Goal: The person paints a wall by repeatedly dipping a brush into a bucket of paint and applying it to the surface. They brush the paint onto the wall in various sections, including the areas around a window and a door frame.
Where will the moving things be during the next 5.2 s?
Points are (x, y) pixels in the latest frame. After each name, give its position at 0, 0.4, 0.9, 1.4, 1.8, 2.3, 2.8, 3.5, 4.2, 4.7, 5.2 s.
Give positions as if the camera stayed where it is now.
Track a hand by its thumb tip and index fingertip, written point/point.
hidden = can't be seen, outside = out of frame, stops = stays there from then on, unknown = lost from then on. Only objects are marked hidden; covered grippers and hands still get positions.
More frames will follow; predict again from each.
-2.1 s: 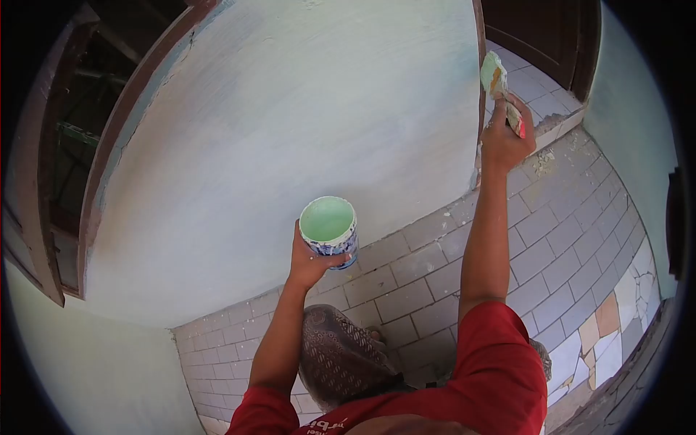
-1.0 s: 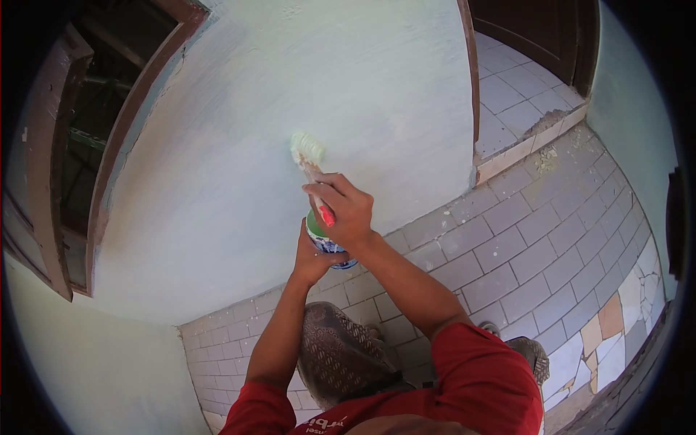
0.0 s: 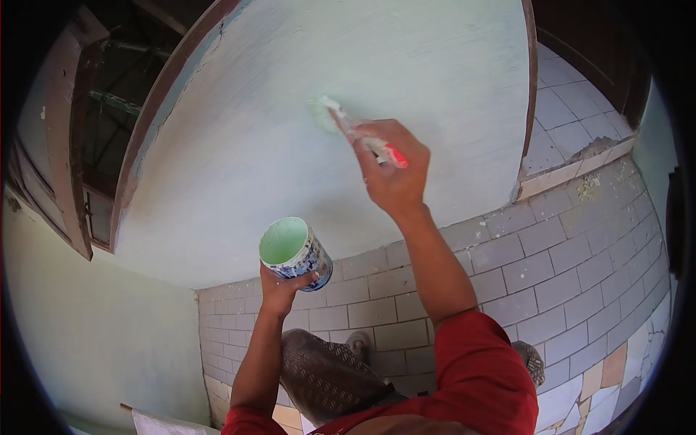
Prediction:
paint brush with red-tipped handle: (350, 129) (362, 68) (290, 82) (195, 178) (325, 22) (158, 178) (306, 3) (333, 14) (231, 145) (255, 167) (453, 86)
small bucket of green paint: (296, 253) (308, 238) (286, 249) (371, 230) (383, 252) (411, 246) (373, 251) (372, 255) (356, 261) (394, 253) (360, 254)
left hand: (317, 277)/(295, 243) (331, 265)/(309, 224) (304, 269)/(279, 238) (372, 274)/(364, 242) (387, 286)/(372, 235) (405, 287)/(398, 244) (374, 284)/(360, 233) (372, 288)/(363, 234) (366, 294)/(361, 242) (383, 289)/(379, 240) (365, 288)/(353, 236)
right hand: (359, 140)/(359, 130) (358, 96)/(347, 82) (301, 87)/(304, 77) (205, 197)/(192, 195) (337, 28)/(340, 19) (170, 190)/(158, 188) (315, 12)/(309, 2) (343, 18)/(353, 11) (240, 154)/(242, 146) (260, 187)/(247, 184) (457, 103)/(461, 93)

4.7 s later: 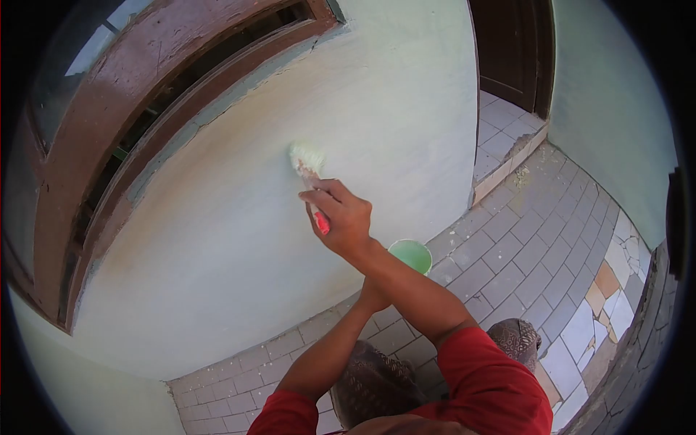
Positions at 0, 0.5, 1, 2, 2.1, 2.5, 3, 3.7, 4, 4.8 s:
paint brush with red-tipped handle: (311, 179) (449, 110) (296, 225) (458, 114) (498, 100) (324, 195) (482, 82) (495, 77) (384, 108) (340, 121)
small bucket of green paint: (411, 258) (389, 263) (391, 260) (392, 273) (394, 270) (399, 254) (397, 262) (402, 259) (400, 258) (395, 274)
left hand: (412, 292)/(394, 253) (404, 290)/(376, 251) (396, 293)/(383, 267) (407, 294)/(381, 260) (409, 292)/(382, 258) (407, 290)/(384, 258) (412, 285)/(386, 250) (417, 283)/(392, 247) (417, 278)/(391, 246) (414, 278)/(390, 248)
right hand: (311, 202)/(305, 195) (452, 121)/(455, 114) (309, 241)/(307, 238) (457, 127)/(464, 120) (496, 108)/(501, 104) (330, 217)/(326, 213) (480, 91)/(483, 86) (493, 86)/(497, 80) (378, 132)/(376, 120) (339, 153)/(335, 140)

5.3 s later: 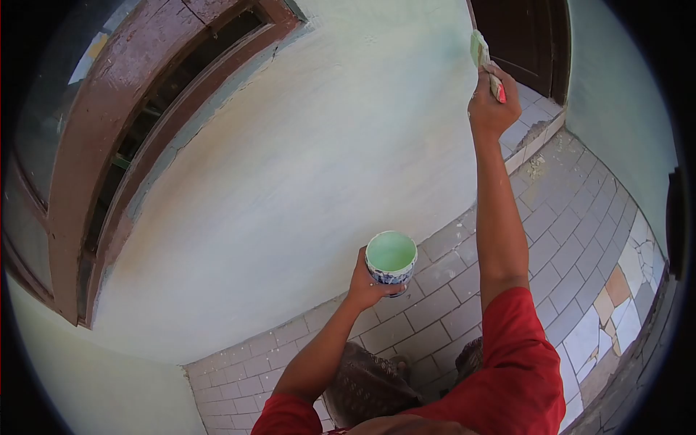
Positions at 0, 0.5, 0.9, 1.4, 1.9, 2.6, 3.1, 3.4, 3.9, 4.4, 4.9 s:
paint brush with red-tipped handle: (485, 62) (254, 233) (481, 101) (310, 208) (412, 150) (362, 211) (349, 238) (360, 243) (345, 267) (345, 269) (360, 241)
small bucket of green paint: (390, 261) (390, 257) (378, 265) (347, 285) (347, 276) (351, 266) (351, 265) (342, 264) (341, 267) (344, 266) (344, 258)
left hand: (405, 287)/(381, 247) (398, 286)/(373, 248) (394, 290)/(370, 252) (365, 294)/(345, 266) (363, 294)/(348, 269) (371, 290)/(334, 253) (369, 291)/(329, 249) (365, 288)/(320, 249) (363, 287)/(308, 251) (368, 286)/(312, 250) (363, 281)/(320, 247)
right hand: (474, 73)/(478, 68) (265, 249)/(259, 247) (475, 109)/(480, 105) (321, 227)/(320, 223) (404, 171)/(406, 162) (378, 211)/(386, 191) (363, 247)/(371, 226) (371, 246)/(384, 226) (347, 276)/(355, 256) (348, 276)/(353, 258) (359, 228)/(385, 224)

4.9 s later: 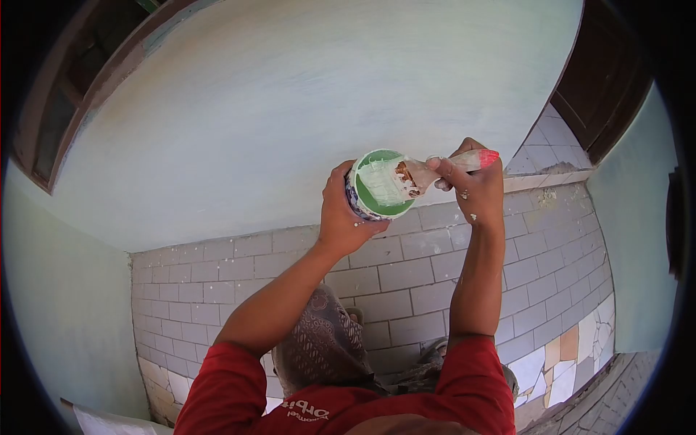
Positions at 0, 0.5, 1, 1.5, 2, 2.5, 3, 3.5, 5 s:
paint brush with red-tipped handle: (419, 175) (427, 170) (432, 170) (440, 171) (445, 165) (443, 156) (519, 149) (469, 133) (440, 133)
small bucket of green paint: (381, 187) (383, 187) (390, 183) (405, 186) (403, 187) (401, 186) (369, 186) (331, 187) (334, 191)
left hand: (388, 220)/(358, 164) (400, 219)/(370, 167) (404, 218)/(377, 165) (417, 221)/(389, 168) (417, 222)/(388, 166) (418, 222)/(389, 168) (394, 223)/(364, 177) (355, 219)/(327, 176) (362, 223)/(321, 176)
right hand: (427, 162)/(452, 171) (463, 147)/(448, 159) (443, 174)/(455, 171) (464, 152)/(452, 160) (465, 163)/(466, 164) (478, 154)/(457, 160) (513, 160)/(518, 160) (470, 149)/(473, 144) (427, 155)/(436, 144)

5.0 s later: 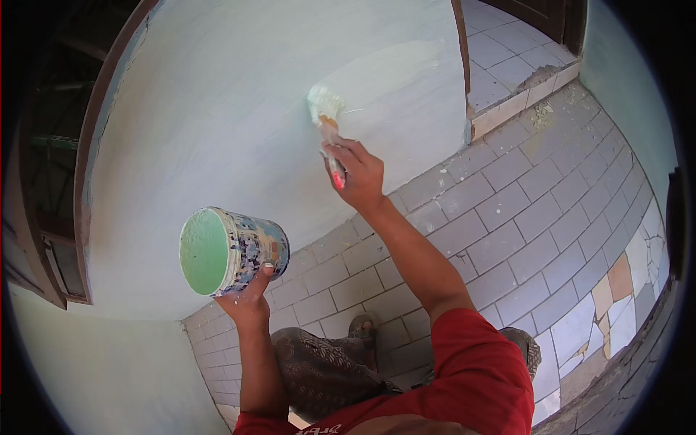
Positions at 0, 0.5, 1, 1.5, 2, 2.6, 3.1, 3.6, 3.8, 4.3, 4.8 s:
paint brush with red-tipped handle: (328, 129) (422, 96) (290, 198) (434, 121) (241, 227) (304, 121) (245, 145) (206, 192) (191, 224) (300, 114) (247, 167)
small bucket of green paint: (233, 251) (227, 257) (228, 258) (225, 252) (212, 271) (203, 273) (200, 284) (194, 292) (191, 301) (197, 289) (200, 292)
left hand: (267, 268)/(222, 242) (263, 273)/(219, 249) (261, 276)/(221, 248) (252, 270)/(219, 245) (245, 285)/(213, 261) (229, 287)/(195, 268) (228, 297)/(195, 280) (226, 305)/(194, 285) (223, 315)/(193, 293) (225, 305)/(194, 284) (230, 308)/(198, 286)
right hand: (330, 158)/(325, 145) (431, 110)/(435, 104) (294, 219)/(292, 211) (431, 132)/(436, 130) (257, 245)/(251, 236) (308, 139)/(306, 134) (258, 156)/(262, 146) (215, 209)/(204, 207) (203, 230)/(195, 224) (304, 131)/(297, 126) (258, 178)/(258, 168)

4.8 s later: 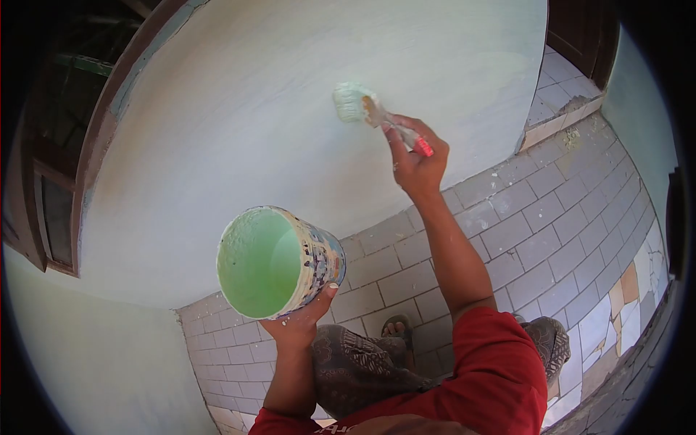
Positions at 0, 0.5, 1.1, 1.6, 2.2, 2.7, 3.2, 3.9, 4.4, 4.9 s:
paint brush with red-tipped handle: (376, 114) (299, 168) (491, 89) (349, 165) (366, 172) (462, 128) (521, 147) (534, 124) hidden (590, 19)
small bucket of green paint: (280, 262) (280, 262) (282, 258) (296, 252) (302, 248) (314, 238) (369, 208) (491, 157) (510, 122) (536, 106)
left hand: (325, 286)/(275, 253) (330, 286)/(280, 252) (333, 281)/(285, 249) (344, 275)/(294, 243) (349, 273)/(298, 238) (356, 270)/(313, 226) (399, 242)/(363, 198) (524, 198)/(463, 139) (544, 169)/(498, 109) (570, 149)/(515, 92)
right hand: (388, 128)/(391, 118) (304, 200)/(298, 185) (488, 101)/(494, 96) (358, 179)/(359, 170) (361, 194)/(363, 184) (468, 144)/(471, 140) (528, 159)/(530, 162) (534, 121)/(534, 124) unknown

